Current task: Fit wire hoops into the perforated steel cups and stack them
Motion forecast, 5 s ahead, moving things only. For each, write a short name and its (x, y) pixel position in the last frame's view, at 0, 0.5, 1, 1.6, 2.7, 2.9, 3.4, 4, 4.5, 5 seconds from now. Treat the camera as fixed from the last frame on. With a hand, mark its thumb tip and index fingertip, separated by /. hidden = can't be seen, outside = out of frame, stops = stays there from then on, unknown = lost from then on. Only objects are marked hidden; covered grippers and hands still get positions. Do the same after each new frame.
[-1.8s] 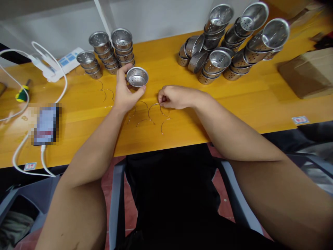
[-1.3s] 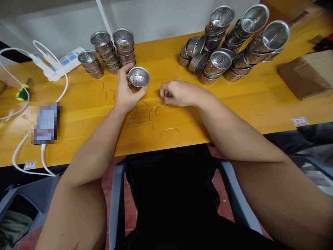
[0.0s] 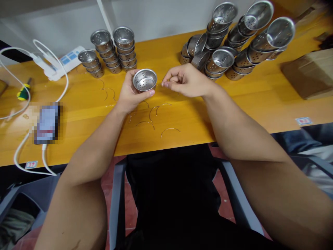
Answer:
perforated steel cup: (145, 81) (145, 82) (152, 86) (152, 87) (154, 89) (152, 89) (150, 89) (149, 88) (145, 85) (157, 84)
thin curved wire hoop: (162, 83) (157, 75) (155, 80) (154, 84) (154, 87) (153, 89) (151, 90) (150, 90) (148, 86) hidden
left hand: (150, 99)/(142, 72) (151, 99)/(143, 74) (155, 102)/(150, 79) (155, 104)/(150, 80) (162, 107)/(154, 80) (160, 100)/(153, 83) (158, 103)/(153, 82) (157, 102)/(153, 82) (154, 97)/(146, 74) (159, 106)/(149, 72)
right hand: (158, 86)/(164, 86) (151, 71)/(155, 73) (151, 77)/(157, 81) (151, 80)/(158, 83) (152, 86)/(155, 84) (150, 85)/(156, 86) (148, 93)/(159, 88) (148, 94)/(156, 88) (150, 97)/(152, 88) (153, 96)/(149, 70)

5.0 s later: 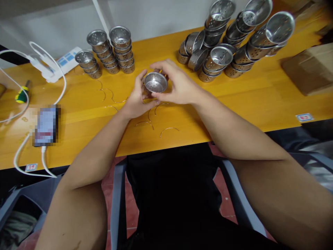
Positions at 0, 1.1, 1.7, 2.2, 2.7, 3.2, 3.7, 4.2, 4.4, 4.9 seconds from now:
perforated steel cup: (155, 83) hidden (224, 50) stops
perforated steel cup: (120, 37) (120, 37) (120, 37) (120, 37) (129, 44) (157, 65) (148, 73) (160, 79) (160, 82) (160, 82)
perforated steel cup: (122, 48) (122, 48) (122, 48) (122, 48) (129, 54) (152, 72) (141, 83) (138, 77) (137, 76) (134, 75)
perforated steel cup: (124, 56) (124, 56) (124, 56) (124, 56) (131, 65) (130, 57) stops
perforated steel cup: (126, 62) (126, 62) (126, 62) (126, 62) (133, 73) (132, 68) stops
perforated steel cup: (127, 69) (127, 69) (127, 69) (127, 69) (135, 79) (133, 74) stops
left hand: (158, 106)/(147, 71) (152, 99)/(149, 76) (152, 99)/(148, 77) (140, 85)/(129, 71) (137, 81)/(122, 70) (144, 91)/(139, 79) (153, 96)/(143, 74) (146, 91)/(134, 68) (145, 90)/(133, 69) (143, 88)/(131, 71)

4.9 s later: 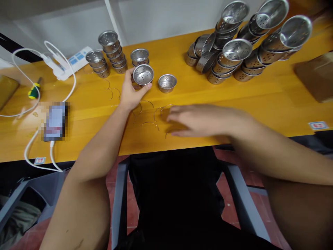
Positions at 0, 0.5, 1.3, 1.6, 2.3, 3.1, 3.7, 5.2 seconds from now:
perforated steel cup: (143, 75) (147, 77) (151, 84) (154, 82) (150, 81) (157, 87) (157, 89) (149, 83)
thin curved wire hoop: (172, 131) (176, 145) (178, 61) (172, 60) (159, 79) (161, 83) (156, 87) (151, 85)
left hand: (151, 88)/(139, 71) (153, 91)/(143, 71) (159, 98)/(150, 74) (159, 98)/(151, 75) (158, 99)/(150, 73) (159, 105)/(156, 79) (164, 102)/(159, 82) (160, 94)/(152, 76)
right hand: (172, 131)/(170, 125) (186, 150)/(178, 143) (170, 54)/(178, 57) (166, 53)/(171, 62) (154, 75)/(157, 79) (157, 79)/(161, 82) (155, 83)/(161, 84) (154, 88)/(158, 81)

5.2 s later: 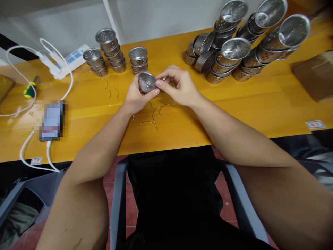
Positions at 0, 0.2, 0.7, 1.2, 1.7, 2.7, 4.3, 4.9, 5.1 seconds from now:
perforated steel cup: (167, 82) (167, 82) (167, 82) (167, 82) (167, 82) (163, 84) (148, 83) (146, 79) (145, 78)
perforated steel cup: (147, 82) (146, 81) (177, 55) (174, 59) stops
thin curved wire hoop: (165, 105) (165, 105) (165, 105) (165, 105) (165, 105) (165, 105) (168, 112) (171, 77) (169, 70)
left hand: (158, 93)/(150, 75) (157, 91)/(149, 73) (157, 94)/(149, 71) (156, 93)/(152, 76) (156, 91)/(153, 78) (156, 93)/(152, 78) (156, 92)/(141, 64) (155, 94)/(142, 66) (149, 94)/(140, 66)
right hand: (152, 87)/(156, 80) (150, 94)/(152, 87) (170, 66)/(177, 62) unknown

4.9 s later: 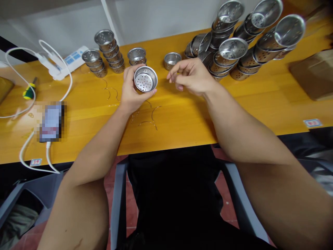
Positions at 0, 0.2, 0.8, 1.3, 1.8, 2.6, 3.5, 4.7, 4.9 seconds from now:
perforated steel cup: (145, 80) (144, 78) (143, 80) (147, 82) (153, 85) (155, 87) (151, 90) (149, 85) (147, 83)
thin curved wire hoop: (169, 78) (168, 71) (167, 65) (162, 69) (158, 80) (157, 83) (153, 91) (151, 86) (150, 86)
left hand: (154, 95)/(141, 66) (148, 95)/(139, 67) (151, 95)/(142, 69) (147, 93)/(147, 73) (154, 102)/(154, 78) (157, 105)/(156, 79) (159, 104)/(156, 83) (158, 101)/(153, 76) (157, 99)/(151, 74)
right hand: (166, 82)/(168, 78) (164, 75)/(169, 73) (163, 71)/(166, 66) (158, 68)/(160, 71) (154, 82)/(158, 81) (155, 83)/(158, 81) (153, 93)/(161, 89) (152, 90)/(159, 81) (151, 86)/(157, 83)

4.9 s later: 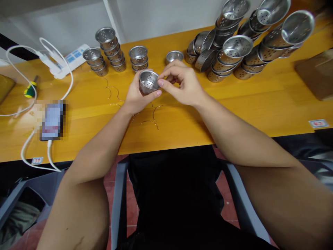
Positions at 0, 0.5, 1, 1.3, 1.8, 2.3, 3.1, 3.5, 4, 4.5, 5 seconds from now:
perforated steel cup: (149, 82) (150, 82) (174, 51) (175, 51) (172, 52) (175, 51) stops
perforated steel cup: (138, 55) (138, 55) (138, 55) (138, 55) (138, 55) (136, 56) (138, 63) (159, 65) (162, 78) stops
perforated steel cup: (139, 66) (139, 66) (139, 66) (139, 66) (139, 66) (139, 66) (137, 73) (139, 74) (140, 76) (154, 82) (183, 75)
perforated steel cup: (138, 72) (138, 72) (138, 72) (138, 72) (138, 72) (138, 72) (135, 81) (137, 82) (140, 87) (146, 87) (135, 77)
left hand: (159, 98)/(152, 73) (157, 98)/(151, 72) (156, 93)/(149, 74) (155, 94)/(153, 79) (155, 95)/(154, 80) (149, 87)/(143, 75) (146, 78)/(137, 68) (150, 81)/(139, 71) (143, 79)/(141, 75) (159, 100)/(149, 80) (147, 83)/(130, 69)
right hand: (153, 85)/(159, 82) (152, 98)/(152, 90) (172, 62)/(173, 61) (178, 60)/(176, 55) (164, 61)/(161, 47) (126, 65)/(142, 63) (135, 66)/(149, 69) (151, 76)/(164, 74) (155, 87)/(159, 73) (145, 97)/(145, 73) (179, 84)/(181, 68)

